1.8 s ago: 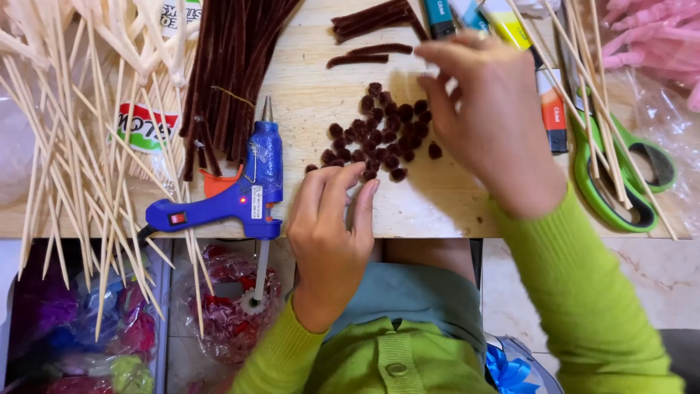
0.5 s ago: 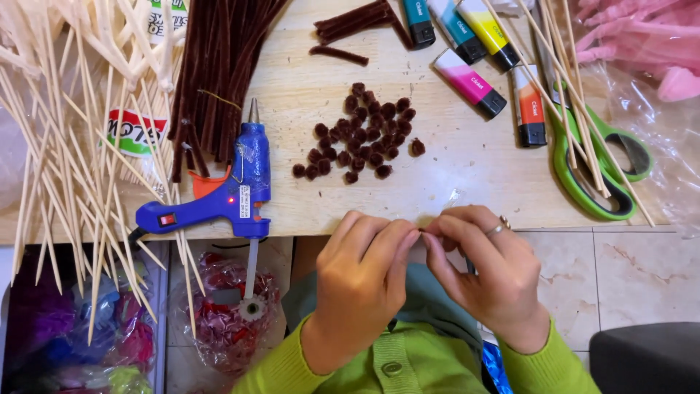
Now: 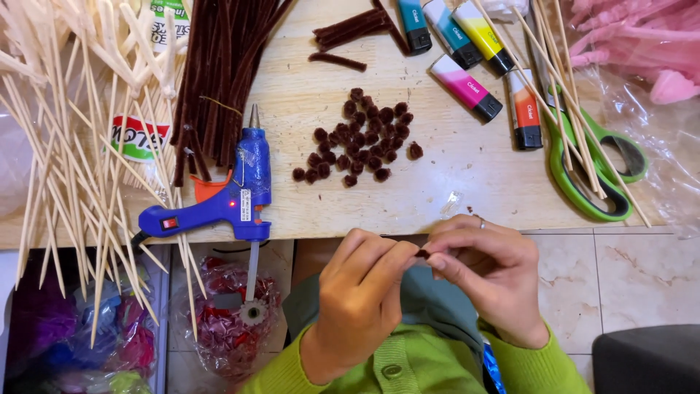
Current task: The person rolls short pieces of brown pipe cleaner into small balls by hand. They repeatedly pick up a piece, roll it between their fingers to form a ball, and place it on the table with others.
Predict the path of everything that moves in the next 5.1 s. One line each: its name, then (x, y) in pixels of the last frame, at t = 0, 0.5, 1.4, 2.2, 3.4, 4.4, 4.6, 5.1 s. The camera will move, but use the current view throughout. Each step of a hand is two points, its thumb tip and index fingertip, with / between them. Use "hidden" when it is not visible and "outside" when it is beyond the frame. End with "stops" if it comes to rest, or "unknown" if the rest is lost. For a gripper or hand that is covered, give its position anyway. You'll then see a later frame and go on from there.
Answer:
short brown pipe cleaner piece: (422, 254) (423, 258) (421, 255) (419, 269) (424, 255) (409, 250) (403, 237) (418, 251)
left hand: (401, 257)/(413, 251) (414, 258)/(421, 257) (408, 261)/(412, 242) (398, 262)/(409, 254) (418, 266)/(418, 251) (399, 255)/(402, 249) (387, 242)/(390, 239) (407, 255)/(411, 254)
right hand: (428, 260)/(427, 252) (427, 257)/(428, 252) (424, 265)/(423, 255) (425, 275)/(424, 275) (429, 259)/(425, 264) (415, 248)/(416, 264) (419, 253)/(410, 237) (423, 260)/(422, 245)

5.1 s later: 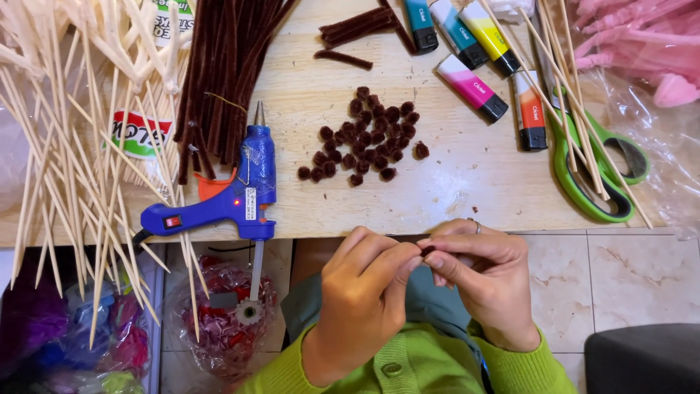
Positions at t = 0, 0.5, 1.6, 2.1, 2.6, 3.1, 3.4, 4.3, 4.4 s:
short brown pipe cleaner piece: (423, 251) (416, 252) (429, 264) (427, 264) (430, 251) (432, 238) (441, 247) (440, 253) (441, 253)
left hand: (413, 255)/(417, 254) (410, 259)/(413, 254) (416, 265)/(417, 275) (414, 255)/(414, 265) (440, 241)/(435, 230) (436, 241)/(429, 231) (429, 236)/(438, 235) (431, 237)/(436, 244) (435, 235)/(436, 237)
right hand: (428, 260)/(426, 245) (422, 251)/(427, 253) (443, 257)/(433, 260) (442, 262)/(434, 265) (432, 235)/(431, 226) (447, 236)/(438, 230) (448, 247)/(437, 247) (443, 250)/(436, 256) (442, 249)/(444, 269)

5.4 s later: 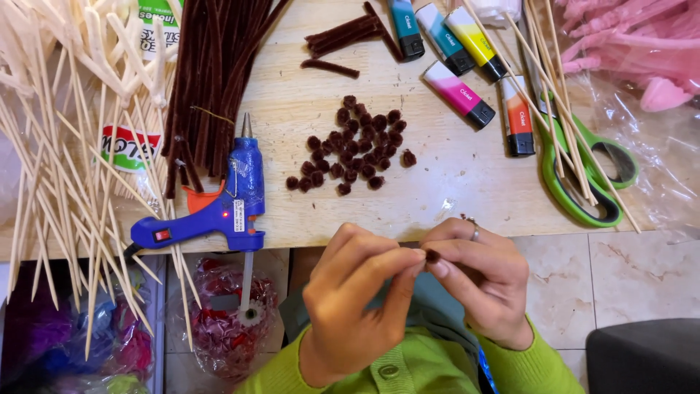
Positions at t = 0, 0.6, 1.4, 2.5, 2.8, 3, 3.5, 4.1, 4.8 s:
short brown pipe cleaner piece: (432, 257) (417, 248) (415, 265) (437, 236) (439, 247) (431, 244) hidden hidden (345, 192)
short brown pipe cleaner piece: (330, 67) (330, 67) (330, 67) (330, 67) (330, 67) (330, 67) (330, 67) (330, 67) (356, 44)
left hand: (417, 261)/(420, 257) (399, 250)/(411, 240) (405, 250)/(406, 252) (420, 245)/(427, 233) (436, 259)/(427, 252) (433, 253)/(424, 250) (425, 247)/(429, 238) (358, 191)/(359, 188) (358, 190)/(346, 178)
right hand: (435, 263)/(419, 257) (425, 249)/(409, 250) (417, 273)/(420, 263) (438, 240)/(443, 235) (439, 249)/(440, 243) (435, 245)/(437, 242) (437, 243)/(429, 243) (406, 167)/(413, 149) (394, 50)/(399, 61)

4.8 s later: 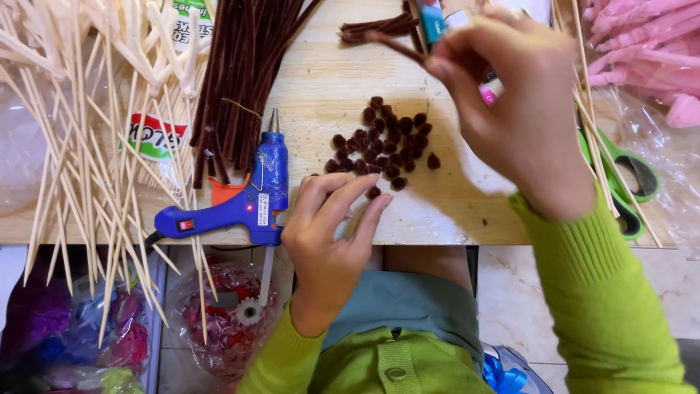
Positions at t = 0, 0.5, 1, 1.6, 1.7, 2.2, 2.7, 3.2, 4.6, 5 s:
short brown pipe cleaner piece: (396, 46) (447, 223) (454, 232) (450, 246) (451, 244) (449, 250) (459, 250) (462, 271) (451, 250) (453, 238)
left hand: (385, 191)/(375, 178) (440, 225)/(434, 212) (446, 244)/(447, 236) (435, 244)/(437, 239) (434, 243)/(434, 240) (430, 248)/(433, 244) (445, 255)/(441, 251) (442, 266)/(450, 260) (433, 244)/(436, 246) (432, 229)/(435, 237)
right hand: (431, 54)/(436, 65) (460, 227)/(463, 227) (468, 222)/(473, 220) (457, 251)/(453, 244) (457, 247)/(453, 242) (455, 263)/(447, 249) (457, 255)/(462, 254) (454, 281)/(459, 274) (448, 258)/(449, 242) (446, 243)/(446, 240)

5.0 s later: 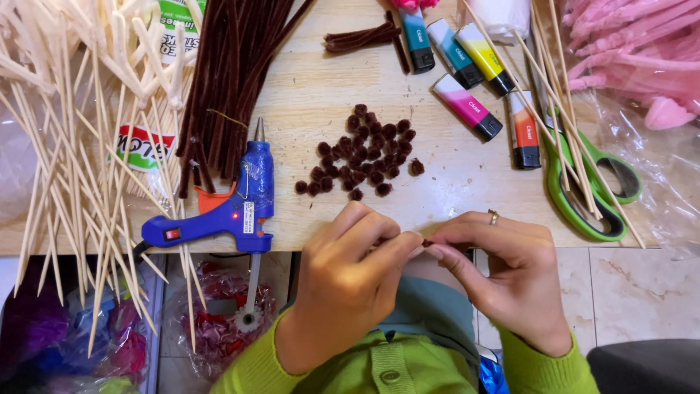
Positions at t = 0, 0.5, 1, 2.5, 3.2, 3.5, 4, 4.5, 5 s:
short brown pipe cleaner piece: (427, 243) (433, 240) (432, 228) hidden (430, 245) (419, 251) (407, 239) (395, 234) (365, 196)
left hand: (409, 234)/(414, 242) (412, 252)/(420, 228) (425, 243)/(421, 228) (410, 224)/(416, 224) (414, 258)/(421, 242) (418, 262)/(411, 250) (402, 247)/(401, 245) (394, 244)/(394, 240) (365, 200)/(362, 197)
right hand: (428, 247)/(428, 244) (439, 245)/(437, 238) (439, 234)/(442, 229) (422, 242)/(421, 235) (437, 252)/(428, 252) (423, 259)/(418, 254) (411, 244)/(416, 249) (393, 241)/(404, 238) (389, 138)/(394, 124)

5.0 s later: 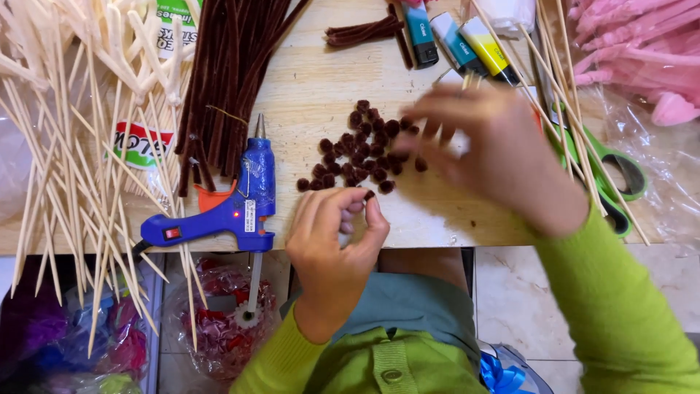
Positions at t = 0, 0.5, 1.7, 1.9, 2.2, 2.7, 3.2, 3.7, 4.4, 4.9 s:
short brown pipe cleaner piece: (401, 41) hidden (431, 184) (441, 213) (451, 233) (446, 258) (442, 262) (435, 264) (431, 262) (429, 262)
teal lighter: (420, 34) (411, 19) (423, 25) stops
left hand: (369, 199)/(365, 196) (369, 194)/(363, 187) (437, 200)/(438, 188) (429, 220)/(436, 215) (431, 238)/(434, 245) (433, 262)/(429, 274) (435, 265)/(423, 285) (424, 265)/(420, 278) (419, 252)/(415, 263) (415, 257)/(412, 268)
right hand: (393, 135)/(398, 120) (417, 49)/(431, 53) (439, 216)/(444, 218) (460, 214)/(467, 179) (458, 228)/(459, 215) (455, 266)/(455, 256) (445, 261)/(444, 254) (447, 264)/(436, 249) (450, 276)/(436, 257) (441, 269)/(438, 253)

